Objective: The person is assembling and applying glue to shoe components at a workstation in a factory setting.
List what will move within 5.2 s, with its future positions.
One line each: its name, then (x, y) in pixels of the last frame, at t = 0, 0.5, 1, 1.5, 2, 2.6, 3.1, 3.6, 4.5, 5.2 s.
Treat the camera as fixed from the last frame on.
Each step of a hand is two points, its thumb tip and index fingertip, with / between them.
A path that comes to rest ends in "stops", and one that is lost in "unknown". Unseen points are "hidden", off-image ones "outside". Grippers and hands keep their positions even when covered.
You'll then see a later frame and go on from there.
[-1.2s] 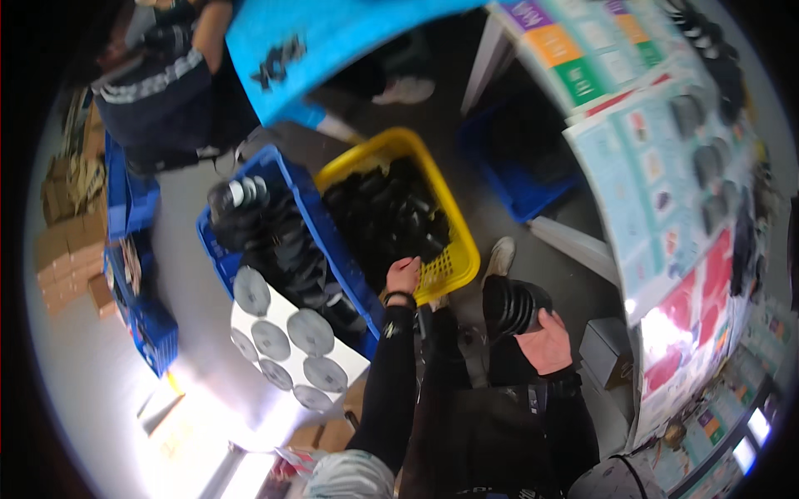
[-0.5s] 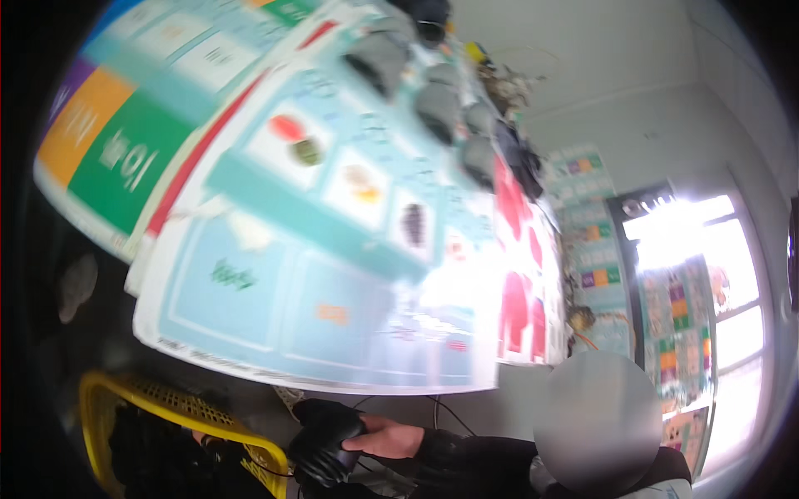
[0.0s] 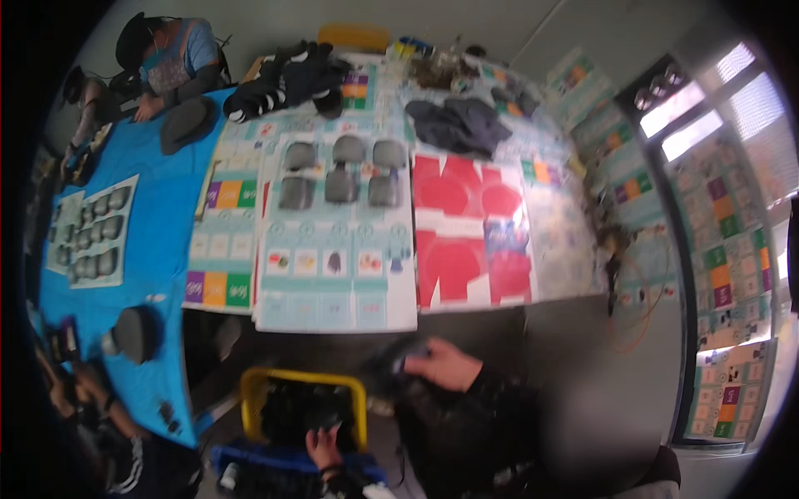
stack of black curved shoe pieces: (397, 362) (481, 266) (487, 263) (481, 263) (481, 263) (481, 263) (479, 264) (484, 260) stops
black curved shoe piece: (325, 419) (433, 298) (465, 260) (560, 219) (551, 198) stops
black curved shoe piece: hidden hidden hidden (595, 223) (568, 208) (580, 204) stops
black curved shoe piece: hidden hidden hidden hidden hidden hidden hidden (591, 273) (572, 256) (584, 249)
black curved shoe piece: hidden hidden hidden hidden hidden hidden hidden hidden (528, 249) (559, 249)
left hand: (321, 437)/(315, 432) (406, 304)/(408, 316) (433, 265)/(430, 271) (532, 227)/(531, 231) (530, 201)/(528, 205) (453, 286)/(443, 291) (470, 272)/(457, 263) (490, 270)/(479, 256) (490, 262)/(481, 269) (529, 248)/(514, 248)
right hand: (401, 368)/(391, 362) (481, 265)/(478, 260) (493, 265)/(506, 266) (588, 229)/(587, 233) (562, 213)/(563, 217) (534, 268)/(529, 274) (493, 271)/(494, 269) (590, 276)/(585, 276) (565, 261)/(567, 262) (586, 238)/(586, 239)

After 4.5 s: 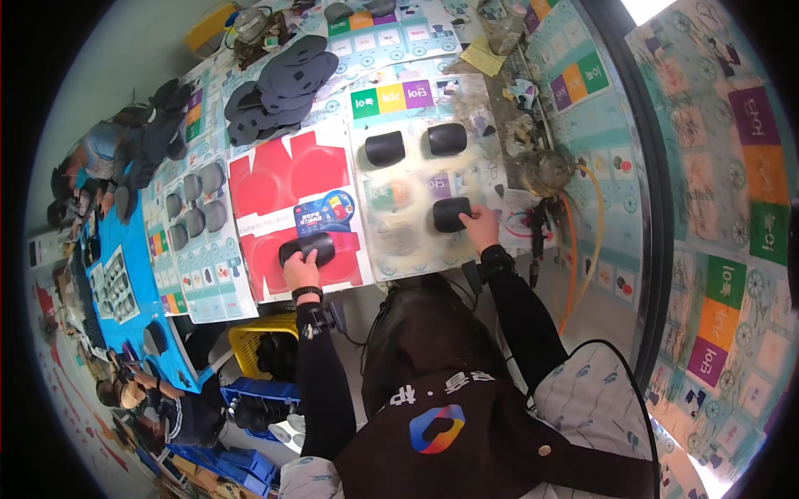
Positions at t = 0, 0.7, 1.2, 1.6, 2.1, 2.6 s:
black curved shoe piece: (385, 148) (385, 148) (385, 148) (375, 125) stops
black curved shoe piece: (447, 138) (447, 138) (449, 142) (440, 124) (430, 125) (445, 126)
black curved shoe piece: (317, 247) (388, 225) (391, 217) stops
left hand: (312, 251)/(300, 262) (372, 218)/(355, 221) (367, 165)/(347, 161) (372, 132)/(366, 141) (346, 146)/(331, 149) (312, 261)/(295, 260)
right hand: (457, 215)/(463, 214) (470, 188)/(480, 184) (459, 140)/(472, 138) (452, 125)/(461, 131) (446, 128)/(462, 127) (343, 260)/(350, 256)

